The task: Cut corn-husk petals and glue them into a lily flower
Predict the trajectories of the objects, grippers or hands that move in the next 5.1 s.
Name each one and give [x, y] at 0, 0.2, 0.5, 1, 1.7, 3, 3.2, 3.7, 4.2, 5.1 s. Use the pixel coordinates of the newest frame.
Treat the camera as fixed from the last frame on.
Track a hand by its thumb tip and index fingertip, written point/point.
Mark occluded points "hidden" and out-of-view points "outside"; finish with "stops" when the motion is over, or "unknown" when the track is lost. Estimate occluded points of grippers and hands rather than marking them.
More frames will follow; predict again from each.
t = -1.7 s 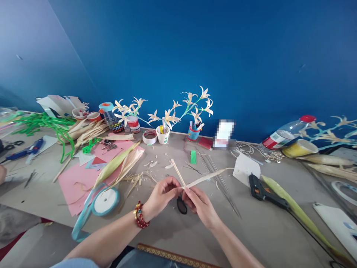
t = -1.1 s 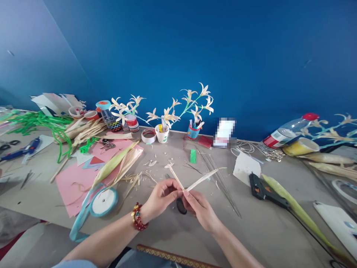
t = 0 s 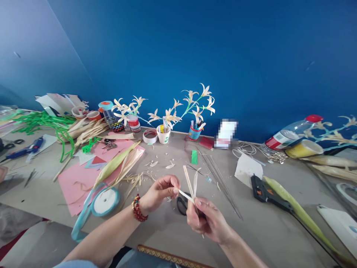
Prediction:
long pale corn-husk strip: [190, 197] [191, 197] [216, 194] [204, 184] [187, 197] [192, 190] [197, 191] [187, 200] [191, 185] [191, 185]
long wooden stick: [191, 191] [199, 194] [193, 184] [180, 184] [187, 192] [181, 184] [179, 186] [187, 191] [183, 185] [180, 185]
left hand: [178, 191]/[175, 190] [178, 190]/[175, 189] [178, 184]/[175, 185] [183, 192]/[180, 194] [180, 191]/[178, 191] [182, 194]/[179, 195] [183, 194]/[181, 196] [183, 199]/[181, 200] [184, 195]/[182, 196] [186, 199]/[184, 198]
right hand: [197, 199]/[198, 220] [204, 201]/[206, 223] [196, 200]/[193, 207] [186, 191]/[189, 209] [193, 197]/[198, 220] [188, 199]/[191, 212] [184, 195]/[190, 212] [192, 197]/[198, 217] [188, 193]/[190, 212] [188, 195]/[194, 212]

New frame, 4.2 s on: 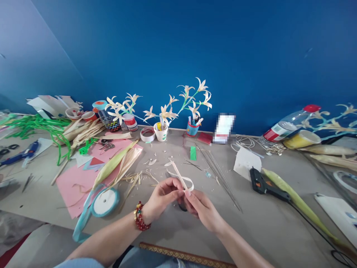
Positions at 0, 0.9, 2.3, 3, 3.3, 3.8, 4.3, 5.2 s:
long pale corn-husk strip: [190, 182] [190, 181] [200, 185] [204, 178] [204, 179] [202, 185] [203, 181] [196, 181]
long wooden stick: [182, 182] [179, 181] [193, 180] [192, 179] [193, 178] [192, 177] [195, 177] [191, 175]
right hand: [187, 189]/[190, 207] [187, 191]/[194, 207] [184, 194]/[188, 200] [187, 196]/[190, 199] [187, 196]/[190, 200] [188, 195]/[191, 197] [190, 195]/[192, 196] [188, 191]/[188, 196]

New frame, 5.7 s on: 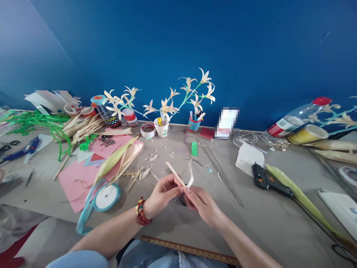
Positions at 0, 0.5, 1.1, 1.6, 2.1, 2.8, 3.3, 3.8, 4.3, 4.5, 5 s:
long pale corn-husk strip: [191, 177] [185, 190] [189, 194] [197, 175] [190, 178] [188, 178] [190, 244] [171, 249] [186, 235] [192, 230] [193, 224]
long wooden stick: [178, 179] [182, 190] [194, 200] [206, 182] [241, 182] [241, 186] [246, 197] stops
small corn-husk petal: [146, 173] [146, 173] [146, 173] [146, 173] [146, 173] [146, 173] [146, 173] [149, 165] [152, 158] [153, 158] [176, 149]
left hand: [184, 188]/[182, 189] [183, 196]/[180, 195] [179, 188]/[175, 187] [177, 179]/[174, 180] [178, 183]/[175, 182] [177, 186]/[174, 184] [170, 234]/[174, 227] [163, 243]/[169, 237] [169, 226]/[175, 219] [170, 222]/[175, 216] [172, 218]/[175, 211]
right hand: [186, 186]/[193, 205] [189, 195]/[197, 214] [201, 205]/[213, 225] [212, 178]/[203, 191] [248, 195]/[246, 193] [248, 198]/[248, 202] [177, 184]/[174, 184] [151, 169]/[148, 170] [157, 158]/[156, 159] [158, 156]/[157, 157] [179, 143]/[179, 140]

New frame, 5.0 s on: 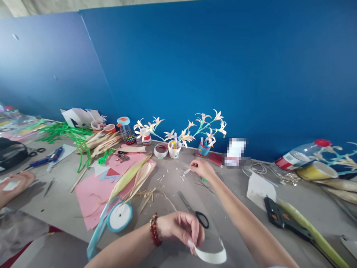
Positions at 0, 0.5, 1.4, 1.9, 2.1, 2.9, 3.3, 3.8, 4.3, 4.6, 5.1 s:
long pale corn-husk strip: [212, 257] [210, 249] [205, 201] [195, 199] [189, 195] [176, 183] [176, 182] [176, 182] [177, 182] [182, 189] [178, 196]
black-handled scissors: [196, 214] [196, 214] [196, 214] [198, 221] [197, 222] [194, 221] [193, 219] [194, 219] [197, 217] [203, 201] [205, 203]
left hand: [191, 247]/[192, 241] [192, 239]/[191, 234] [197, 214]/[197, 214] [193, 211]/[190, 211] [190, 207]/[186, 207] [180, 190]/[178, 194] [181, 190]/[178, 195] [182, 190]/[179, 195] [182, 191]/[180, 197] [187, 198]/[184, 201] [176, 213]/[182, 207]
right hand: [190, 166]/[190, 163] [188, 163]/[187, 160] [203, 205]/[206, 216] [202, 226]/[202, 221] [201, 231]/[199, 224] [195, 229]/[197, 233] [193, 226]/[195, 230] [193, 224]/[195, 230] [194, 220]/[196, 225] [192, 206]/[199, 206] [202, 210]/[206, 209]

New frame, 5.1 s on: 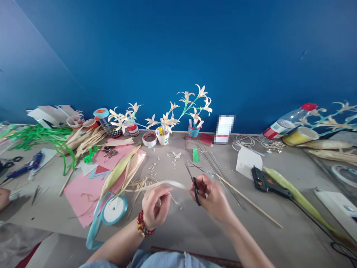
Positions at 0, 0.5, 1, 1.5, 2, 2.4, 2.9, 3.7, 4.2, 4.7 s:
long pale corn-husk strip: [167, 183] [182, 197] [176, 184] [175, 183] [175, 183] [176, 186] [176, 188] [178, 184] [187, 211] [194, 207]
black-handled scissors: [195, 184] [194, 195] [183, 202] [181, 203] [181, 202] [185, 204] [188, 205] [201, 198] [204, 198] [199, 190]
left hand: [167, 199]/[171, 193] [185, 202]/[189, 204] [175, 186]/[173, 191] [173, 183]/[173, 192] [173, 183]/[174, 192] [175, 185]/[174, 192] [176, 187]/[173, 192] [175, 183]/[175, 187] [188, 211]/[194, 208] [200, 215]/[206, 198]
right hand: [192, 192]/[196, 189] [192, 202]/[196, 198] [185, 212]/[186, 213] [179, 208]/[181, 212] [179, 207]/[183, 212] [186, 212]/[189, 214] [188, 215]/[195, 213] [199, 202]/[206, 205] [209, 203]/[212, 203] [200, 216]/[202, 218]

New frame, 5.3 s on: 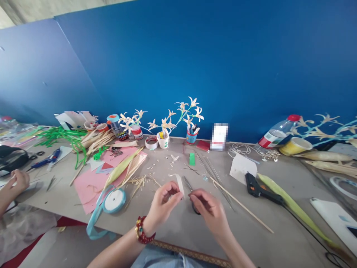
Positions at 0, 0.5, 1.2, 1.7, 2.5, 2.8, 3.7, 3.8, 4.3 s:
long pale corn-husk strip: [179, 182] [176, 181] [174, 174] [177, 178] [174, 175] [173, 173] [182, 174] [184, 175] [180, 184]
black-handled scissors: [192, 195] [198, 197] [188, 204] [186, 204] [186, 204] [186, 204] [188, 203] [188, 203] [185, 205]
left hand: [182, 191]/[181, 197] [177, 192]/[176, 194] [177, 184]/[175, 188] [177, 188]/[175, 191] [178, 187]/[174, 191] [178, 188]/[174, 191] [174, 184]/[173, 187] [172, 181]/[172, 184] [170, 181]/[167, 183]
right hand: [193, 196]/[193, 202] [205, 204]/[206, 204] [188, 211]/[192, 213] [186, 210]/[189, 214] [186, 209]/[190, 216] [185, 209]/[190, 216] [187, 208]/[193, 216] [187, 208]/[193, 216] [185, 213]/[190, 216]

